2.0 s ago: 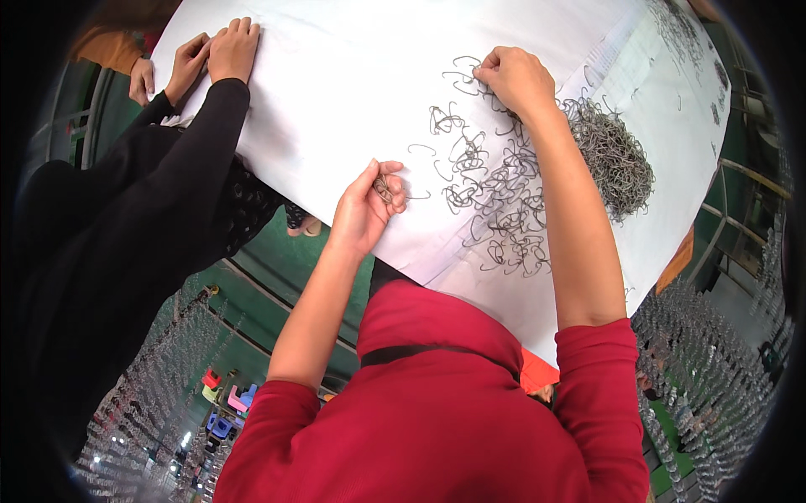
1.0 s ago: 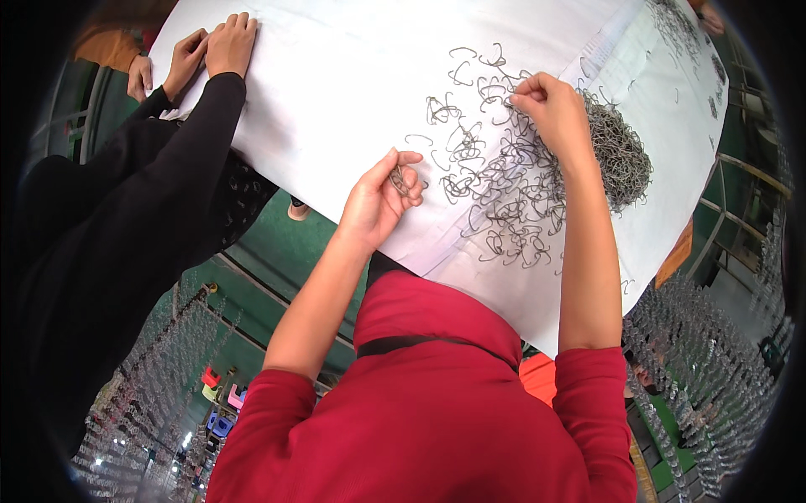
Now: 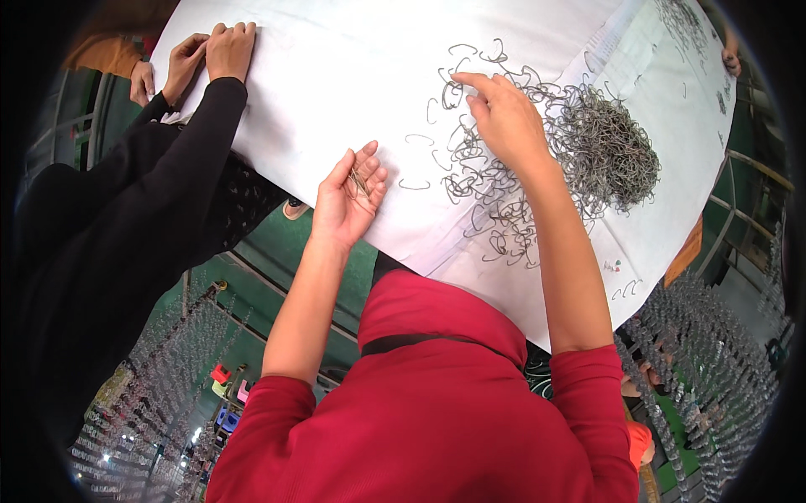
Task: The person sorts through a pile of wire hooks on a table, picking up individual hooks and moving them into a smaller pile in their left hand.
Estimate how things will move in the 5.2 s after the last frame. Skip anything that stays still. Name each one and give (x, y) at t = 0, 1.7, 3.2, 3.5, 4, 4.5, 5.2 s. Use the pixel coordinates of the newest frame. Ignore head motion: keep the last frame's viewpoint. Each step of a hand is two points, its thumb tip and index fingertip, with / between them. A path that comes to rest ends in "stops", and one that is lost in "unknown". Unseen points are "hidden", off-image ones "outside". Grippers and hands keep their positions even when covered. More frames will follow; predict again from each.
small bunch of wire hooks: (359, 184) (358, 197) (400, 198) (384, 199) (392, 192) (380, 199) (359, 199)
left hand: (346, 153)/(372, 146) (346, 167)/(368, 170) (382, 167)/(419, 167) (369, 163)/(391, 176) (372, 165)/(403, 150) (364, 167)/(386, 168) (358, 164)/(363, 186)
right hand: (476, 101)/(462, 83) (492, 188)/(474, 180) (463, 200)/(462, 195) (476, 196)/(483, 174) (436, 214)/(441, 208) (421, 238)/(426, 216) (512, 189)/(516, 170)

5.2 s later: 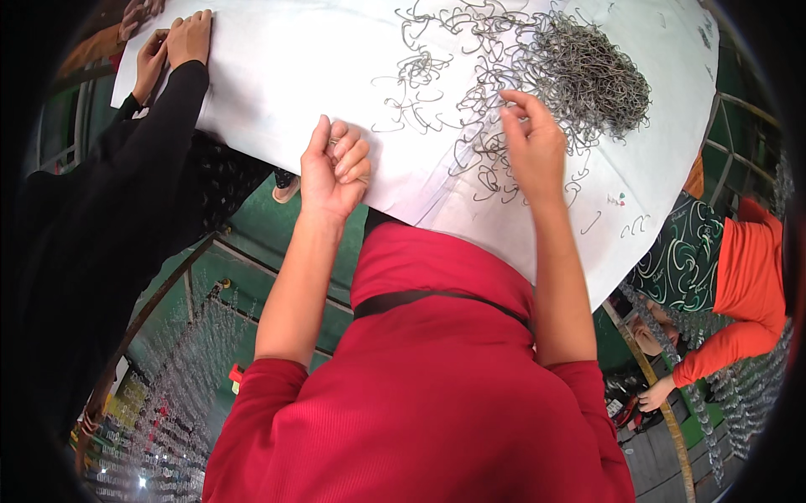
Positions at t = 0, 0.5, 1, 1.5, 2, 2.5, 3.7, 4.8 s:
small bunch of wire hooks: (332, 152) (362, 158) (407, 178) (344, 154) (358, 146) (415, 151) (377, 140) (333, 135)
left hand: (327, 118)/(334, 137) (353, 121)/(369, 139) (396, 139)/(428, 154) (336, 120)/(353, 129) (353, 113)/(372, 124) (406, 113)/(437, 122) (365, 106)/(388, 114) (318, 108)/(342, 111)
right hand: (493, 120)/(495, 101) (488, 133)/(493, 133) (485, 137)/(489, 132) (458, 126)/(457, 105) (514, 86)/(521, 88) (506, 86)/(508, 87) (475, 90)/(470, 80) (462, 65)/(470, 39)

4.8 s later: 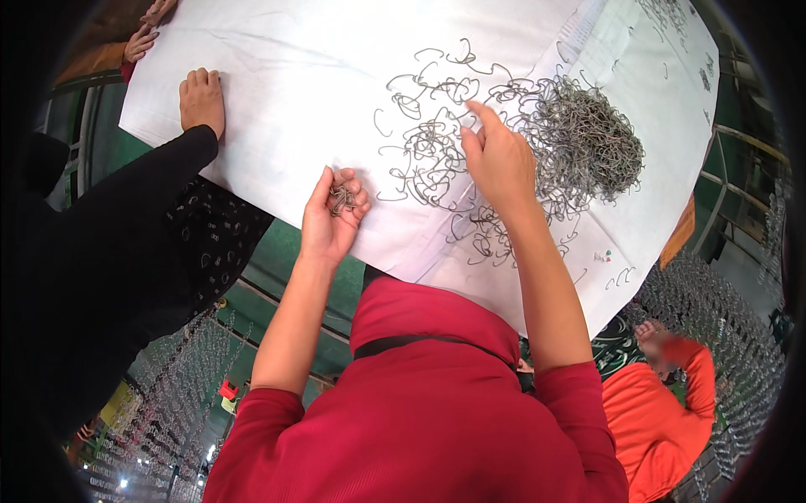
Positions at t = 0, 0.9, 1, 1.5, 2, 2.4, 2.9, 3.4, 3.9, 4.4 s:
small bunch of wire hooks: (340, 197) (339, 200) (339, 200) (379, 192) (406, 178) (409, 172) (386, 175) (360, 173) (376, 191) (382, 199)
right hand: (465, 135)/(474, 105) (491, 129)/(494, 107) (485, 110)/(487, 94) (482, 113)/(493, 109) (482, 117)/(491, 115) (476, 100)/(485, 99) (470, 142)/(485, 114) (533, 148)/(517, 134) (534, 148)/(514, 137) (533, 178)/(511, 167)

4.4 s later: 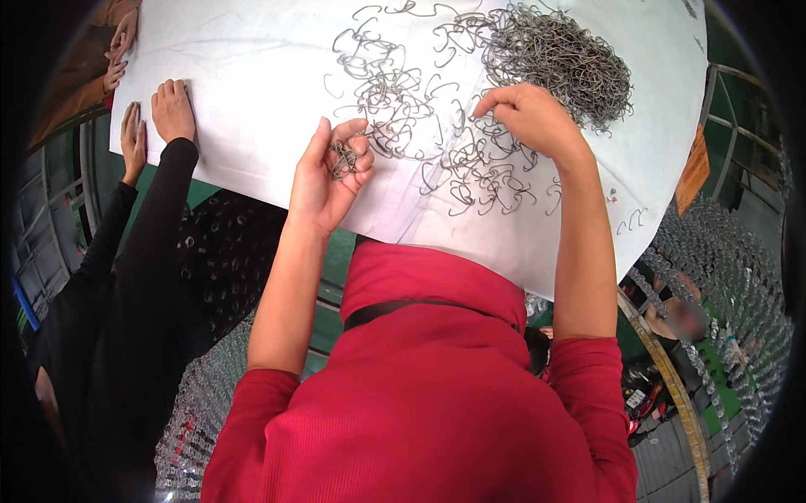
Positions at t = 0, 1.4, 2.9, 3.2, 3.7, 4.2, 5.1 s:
small bunch of wire hooks: (343, 158) (383, 178) (418, 183) (418, 182) (388, 182) (371, 184) (345, 200)
left hand: (325, 122)/(364, 124) (366, 143)/(401, 143) (409, 149)/(447, 148) (405, 148)/(445, 147) (376, 152)/(413, 144) (356, 154)/(392, 144) (334, 169)/(358, 169)
right hand: (505, 113)/(481, 107) (461, 141)/(461, 140) (481, 180)/(479, 183) (475, 173)/(475, 174) (482, 171)/(481, 168) (489, 144)/(494, 140) (485, 142)/(465, 137)

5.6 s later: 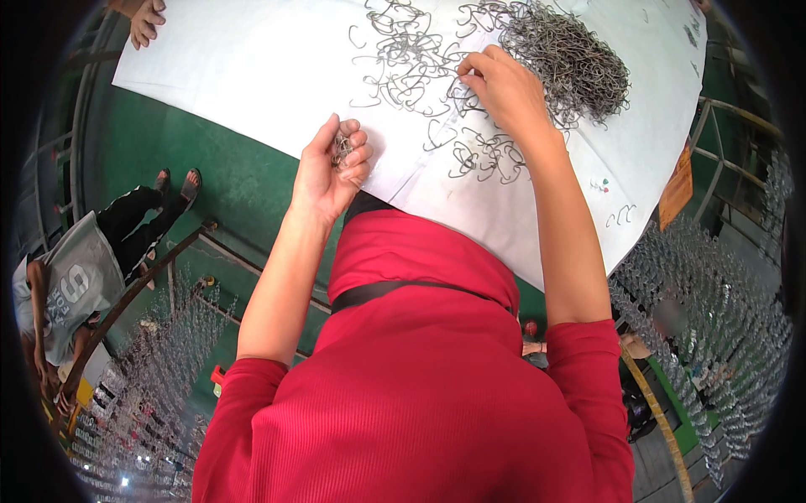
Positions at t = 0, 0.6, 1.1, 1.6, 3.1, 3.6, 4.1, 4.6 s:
small bunch of wire hooks: (340, 147) (359, 139) (364, 139) (383, 131) (399, 129) (417, 128) (401, 121) (398, 121)
left hand: (336, 117)/(352, 127) (351, 105)/(374, 116) (357, 106)/(382, 113) (372, 101)/(399, 105) (392, 100)/(419, 105) (407, 96)/(443, 101) (394, 90)/(424, 97) (390, 89)/(418, 92)
right hand: (470, 78)/(471, 76) (470, 73)/(471, 68) (480, 80)/(481, 77) (510, 133)/(497, 127) (487, 141)/(493, 141) (504, 117)/(504, 119) (482, 121)/(487, 120) (481, 145)/(484, 141)

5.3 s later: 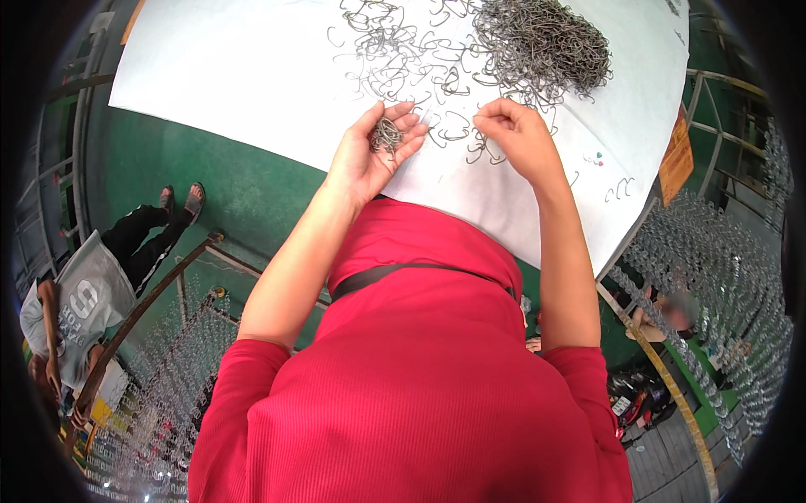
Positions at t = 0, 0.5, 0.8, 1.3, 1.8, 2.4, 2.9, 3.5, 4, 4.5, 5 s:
small bunch of wire hooks: (385, 135) (368, 125) (365, 131) (361, 133) (400, 138) (350, 131) (342, 130) hidden hidden (353, 132) (412, 142)
left hand: (379, 103)/(408, 108) (358, 95)/(380, 102) (355, 102)/(377, 108) (355, 105)/(379, 104) (391, 106)/(418, 113) (337, 99)/(358, 108) (333, 100)/(348, 107) unknown
right hand: (478, 123)/(475, 123) (464, 140)/(467, 140) (466, 138)/(471, 138) (470, 144)/(477, 141) (469, 128)/(467, 126) (441, 165)/(438, 149) (480, 189)/(483, 161) (476, 182)/(477, 149) (487, 191)/(501, 154) (489, 146)/(494, 129) (466, 147)/(477, 131)

